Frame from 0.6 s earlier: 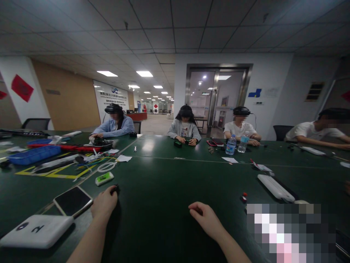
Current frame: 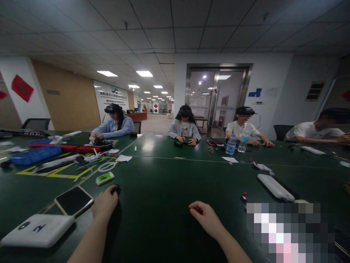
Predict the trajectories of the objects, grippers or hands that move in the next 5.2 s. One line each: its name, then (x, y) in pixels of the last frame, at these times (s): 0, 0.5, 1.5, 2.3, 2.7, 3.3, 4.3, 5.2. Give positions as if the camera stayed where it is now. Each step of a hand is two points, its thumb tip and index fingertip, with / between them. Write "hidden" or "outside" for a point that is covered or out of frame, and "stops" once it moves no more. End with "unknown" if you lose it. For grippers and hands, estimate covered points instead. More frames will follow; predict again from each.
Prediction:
left hand: (115, 191)/(115, 186) (115, 191)/(114, 187) (115, 191)/(115, 187) (116, 192)/(112, 191) (116, 191)/(112, 192) (116, 193)/(111, 192) (116, 192)/(112, 195) (116, 192)/(110, 194)

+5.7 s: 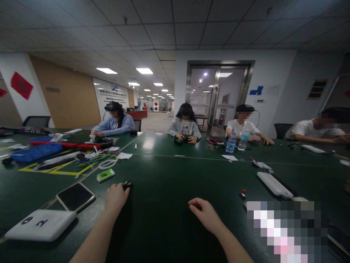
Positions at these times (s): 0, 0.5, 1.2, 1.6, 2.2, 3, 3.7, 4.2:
black computer mouse: (126, 186) (179, 212) (177, 211) stops
left hand: (130, 189)/(125, 187) (176, 219)/(182, 208) (175, 220)/(181, 205) stops
right hand: (191, 207)/(188, 205) (185, 218)/(181, 209) (212, 187)/(213, 189) (211, 189)/(212, 189) (212, 188)/(212, 190) (205, 190)/(207, 189) (182, 216)/(179, 212) (182, 216)/(178, 212)

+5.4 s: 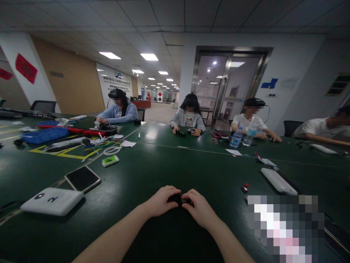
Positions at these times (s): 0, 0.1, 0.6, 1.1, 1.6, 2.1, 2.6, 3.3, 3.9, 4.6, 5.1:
black computer mouse: (178, 199) (178, 200) (180, 198) (134, 173) (123, 172) stops
left hand: (178, 206)/(183, 193) (178, 206)/(183, 193) (177, 205)/(184, 202) (135, 175)/(138, 170) (123, 173)/(118, 172) (123, 173)/(119, 171) (124, 174)/(119, 172) stops
right hand: (184, 205)/(180, 201) (183, 205)/(180, 201) (189, 196)/(186, 190) (194, 193)/(191, 188) (194, 193)/(190, 190) stops

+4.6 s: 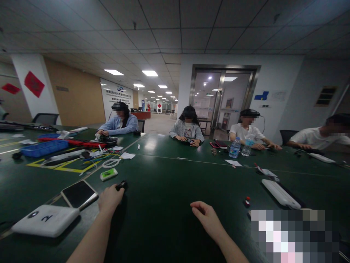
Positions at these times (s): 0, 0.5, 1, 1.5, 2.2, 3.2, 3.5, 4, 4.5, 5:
black computer mouse: (121, 186) (120, 186) (158, 195) (179, 218) (180, 217) (180, 217) (179, 216) (180, 216) (179, 216) (161, 195)
small USB receiver: hidden hidden hidden hidden (215, 195) (206, 194) (185, 208) hidden hidden hidden
left hand: (122, 188)/(118, 186) (121, 187)/(116, 188) (157, 201)/(157, 194) (179, 225)/(185, 214) (179, 225)/(185, 211) (178, 225)/(185, 212) (178, 226)/(185, 211) (178, 225)/(184, 210) (178, 225)/(185, 212) (156, 200)/(163, 193)
right hand: (194, 210)/(190, 206) (194, 209)/(190, 206) (194, 209)/(190, 205) (185, 224)/(182, 218) (215, 194)/(216, 194) (206, 195)/(207, 193) (188, 215)/(186, 208) (185, 224)/(182, 218) (185, 227)/(182, 218) (194, 211)/(191, 206)

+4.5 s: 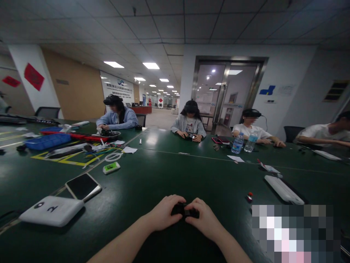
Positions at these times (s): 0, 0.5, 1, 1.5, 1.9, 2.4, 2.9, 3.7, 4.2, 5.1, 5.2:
black computer mouse: (182, 210) (163, 189) (126, 179) (123, 179) stops
left hand: (181, 218)/(187, 205) (158, 193)/(165, 187) (123, 180)/(124, 175) (122, 180)/(122, 175) (122, 180)/(121, 177) (121, 180)/(120, 177) (121, 180)/(115, 177) (120, 183)/(117, 182) (122, 180)/(117, 180) stops
right hand: (187, 220)/(184, 211) (196, 205)/(193, 199) (199, 202)/(196, 197) (198, 202)/(195, 198) stops

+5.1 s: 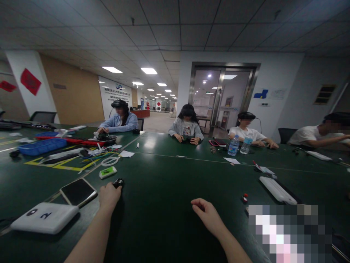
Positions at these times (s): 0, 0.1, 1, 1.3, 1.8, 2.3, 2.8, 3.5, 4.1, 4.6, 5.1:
black computer mouse: (118, 184) (118, 184) (119, 184) (135, 184) (180, 214) (179, 214) (178, 214) (178, 213) (177, 213) (178, 213) (177, 209)
small USB receiver: hidden hidden hidden hidden hidden (215, 189) (217, 191) (214, 192) (184, 207) hidden hidden
left hand: (119, 185)/(113, 186) (119, 186)/(113, 186) (121, 185)/(114, 186) (138, 187)/(133, 184) (179, 223)/(184, 212) (178, 222)/(184, 211) (177, 222)/(184, 207) (178, 222)/(183, 208) (178, 222)/(184, 209) (178, 221)/(185, 209) (174, 216)/(182, 205)
right hand: (195, 207)/(191, 203) (194, 207)/(190, 203) (194, 207)/(190, 203) (194, 208)/(190, 203) (188, 217)/(184, 212) (213, 189)/(214, 189) (218, 190)/(218, 191) (213, 191)/(215, 192) (186, 213)/(183, 206) (183, 220)/(180, 215) (187, 213)/(185, 207)

